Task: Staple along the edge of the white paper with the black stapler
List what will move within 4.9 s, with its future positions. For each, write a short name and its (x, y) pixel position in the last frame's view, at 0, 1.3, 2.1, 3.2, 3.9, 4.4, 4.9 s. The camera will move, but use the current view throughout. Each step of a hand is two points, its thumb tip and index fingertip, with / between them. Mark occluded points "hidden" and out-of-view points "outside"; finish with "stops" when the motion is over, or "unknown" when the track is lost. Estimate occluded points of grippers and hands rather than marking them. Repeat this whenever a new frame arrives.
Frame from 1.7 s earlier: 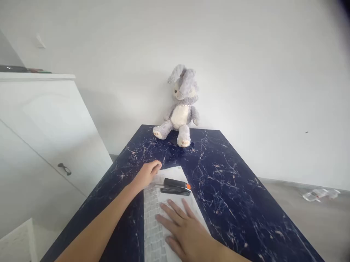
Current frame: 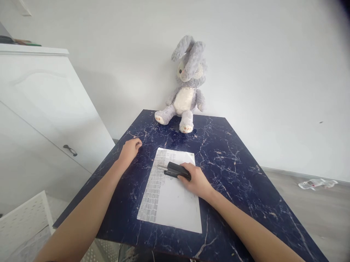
black stapler: (177, 171) (177, 169) (177, 169) (177, 174) (175, 175) (179, 171) (203, 156)
white paper with pencil drawing: (172, 188) (172, 188) (172, 188) (172, 188) (172, 188) (169, 191) (161, 199)
left hand: (141, 145)/(142, 146) (164, 167)/(165, 164) (164, 172)/(164, 168) (166, 171)/(171, 171) (147, 143)/(150, 142) (160, 160)/(168, 158) (163, 168)/(176, 161)
right hand: (181, 176)/(178, 170) (180, 174)/(178, 169) (180, 174)/(179, 168) (177, 178)/(177, 172) (176, 179)/(175, 171) (183, 173)/(174, 162) (205, 158)/(199, 147)

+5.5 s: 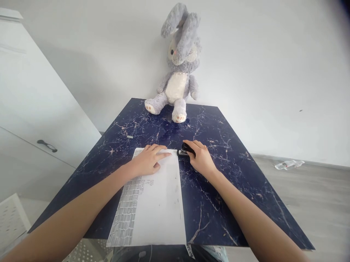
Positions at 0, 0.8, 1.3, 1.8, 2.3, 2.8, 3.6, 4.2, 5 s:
left hand: (156, 162)/(171, 155) (162, 164)/(178, 159) (163, 165)/(180, 160) (162, 165)/(180, 159) (163, 165)/(181, 159) (164, 165)/(181, 159) stops
right hand: (192, 152)/(184, 141) (190, 154)/(181, 145) (185, 147)/(185, 151) (186, 146)/(188, 154) (186, 146)/(186, 153) (186, 146)/(186, 153) (185, 146)/(186, 153) (184, 147)/(185, 153) (182, 148)/(184, 152)

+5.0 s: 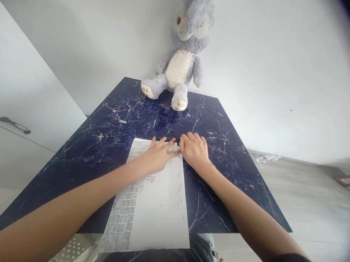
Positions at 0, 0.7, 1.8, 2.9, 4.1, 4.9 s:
black stapler: (183, 144) (190, 139) (157, 165) (180, 153) (173, 154) (182, 160)
white paper with pencil drawing: (152, 192) (154, 193) (176, 177) stops
left hand: (164, 155)/(181, 151) (163, 156)/(182, 150) (121, 121)/(123, 117) (161, 129)/(165, 134) (142, 118)/(139, 113) (169, 148)/(167, 134)
right hand: (183, 138)/(183, 142) (191, 132)/(192, 139) (161, 171)/(159, 165) (199, 159)/(179, 147) (173, 161)/(171, 155) (192, 144)/(187, 132)

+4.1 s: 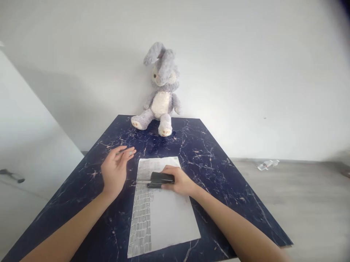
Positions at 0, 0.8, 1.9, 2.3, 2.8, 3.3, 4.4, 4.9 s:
small strip of staples: (116, 154) (116, 154) (134, 155) (144, 157) hidden hidden hidden hidden
left hand: (130, 153)/(128, 149) (155, 175)/(152, 163) (137, 156)/(139, 153) (141, 159)/(146, 159) (142, 184)/(148, 179) (143, 186)/(148, 181) (138, 189)/(147, 184) (145, 180)/(146, 176)
right hand: (163, 186)/(160, 181) (174, 168)/(166, 159) (208, 145)/(206, 145) (168, 172)/(166, 163) (159, 188)/(159, 182) stops

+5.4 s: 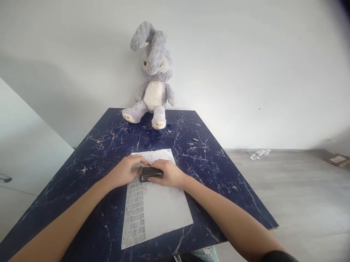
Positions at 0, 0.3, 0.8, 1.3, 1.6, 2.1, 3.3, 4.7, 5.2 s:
black stapler: (151, 174) (149, 175) (177, 149) (168, 159) (167, 159) (169, 159) (168, 161) (163, 160) (172, 153)
white paper with pencil drawing: (155, 196) (155, 198) (136, 212) (127, 218) (128, 216) (132, 217) (133, 217) (139, 216) (139, 219)
left hand: (141, 166)/(149, 164) (142, 166)/(151, 157) (147, 172)/(160, 161) (144, 174)/(157, 167) (145, 171)/(157, 171) (145, 171)/(162, 168) (159, 181)/(167, 168) (163, 181)/(169, 170) (162, 181)/(169, 170)
right hand: (150, 180)/(152, 173) (150, 179)/(145, 170) (178, 150)/(175, 143) (169, 160)/(164, 154) (168, 161)/(164, 154) (169, 160)/(164, 153) (169, 162)/(164, 158) (164, 155)/(166, 160) (162, 157)/(166, 159)

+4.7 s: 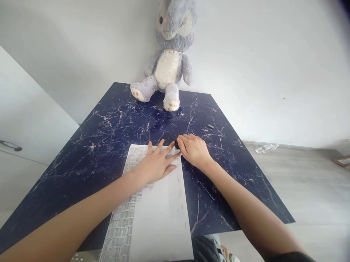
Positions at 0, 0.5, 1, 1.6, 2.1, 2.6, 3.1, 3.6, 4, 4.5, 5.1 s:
black stapler: (179, 144) (189, 138) (199, 131) (156, 158) (217, 151) (214, 152) (164, 149) (119, 142) (120, 144) (167, 153) (170, 149)
white paper with pencil drawing: (152, 199) (153, 201) (153, 198) (161, 197) (219, 175) (214, 176) (161, 175) (113, 172) (115, 172) (164, 180) (169, 179)
left hand: (176, 166)/(182, 155) (174, 166)/(182, 156) (172, 155)/(175, 145) (142, 130)/(143, 134) (145, 131)/(145, 136) (143, 129)/(145, 135) (97, 116)/(103, 120) (83, 118)/(88, 121) (87, 117)/(93, 120) (150, 140)/(152, 141) (162, 163)/(165, 142)
right hand: (179, 139)/(180, 145) (176, 142)/(180, 144) (196, 133)/(201, 131) (160, 164)/(156, 156) (211, 149)/(213, 146) (203, 135)/(204, 126) (154, 132)/(157, 122) (118, 126)/(112, 117) (131, 143)/(122, 137) (177, 152)/(165, 143) (171, 161)/(169, 145)

